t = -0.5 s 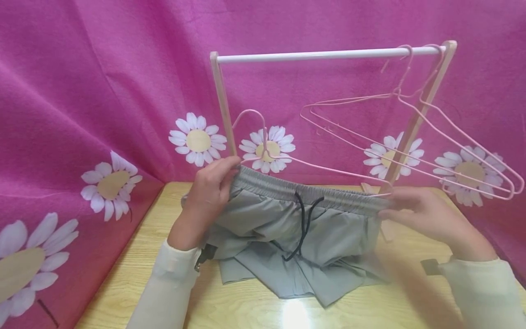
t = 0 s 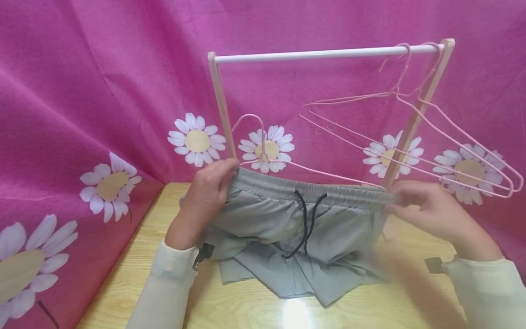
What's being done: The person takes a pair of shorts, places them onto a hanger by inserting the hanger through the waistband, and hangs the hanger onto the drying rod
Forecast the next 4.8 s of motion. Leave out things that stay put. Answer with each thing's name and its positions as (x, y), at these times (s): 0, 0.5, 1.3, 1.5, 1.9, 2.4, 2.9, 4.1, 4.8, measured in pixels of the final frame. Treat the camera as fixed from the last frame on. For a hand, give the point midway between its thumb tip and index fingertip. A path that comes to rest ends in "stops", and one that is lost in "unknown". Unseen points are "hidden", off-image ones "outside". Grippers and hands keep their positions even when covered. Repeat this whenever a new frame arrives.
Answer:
grey drawstring shorts: (298, 238) (300, 237) (293, 252) (294, 258) (297, 267) (301, 267) (306, 259) (305, 250) (306, 241)
pink wire hanger: (266, 163) (273, 167) (290, 173) (297, 177) (310, 186) (315, 183) (326, 174) (327, 162) (305, 145)
left hand: (245, 170) (249, 173) (261, 178) (267, 182) (277, 189) (274, 188) (264, 182) (251, 177) (234, 165)
right hand: (383, 203) (382, 195) (357, 187) (349, 195) (341, 200) (348, 195) (362, 189) (372, 184) (385, 177)

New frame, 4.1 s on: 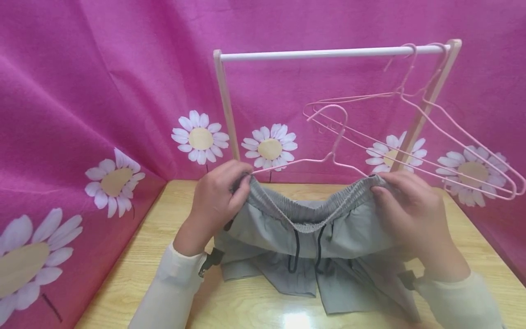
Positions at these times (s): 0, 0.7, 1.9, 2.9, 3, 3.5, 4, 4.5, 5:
grey drawstring shorts: (307, 249) (308, 239) (313, 234) (317, 232) (317, 232) (332, 218) (347, 194) (336, 170) (314, 177)
pink wire hanger: (330, 162) (309, 144) (316, 139) (321, 132) (321, 132) (346, 100) (375, 62) (348, 36) (315, 62)
left hand: (255, 175) (238, 163) (234, 163) (234, 160) (234, 160) (232, 149) (237, 152) (240, 153) (243, 154)
right hand: (375, 184) (388, 177) (408, 176) (416, 174) (419, 174) (450, 157) (485, 130) (452, 103) (403, 117)

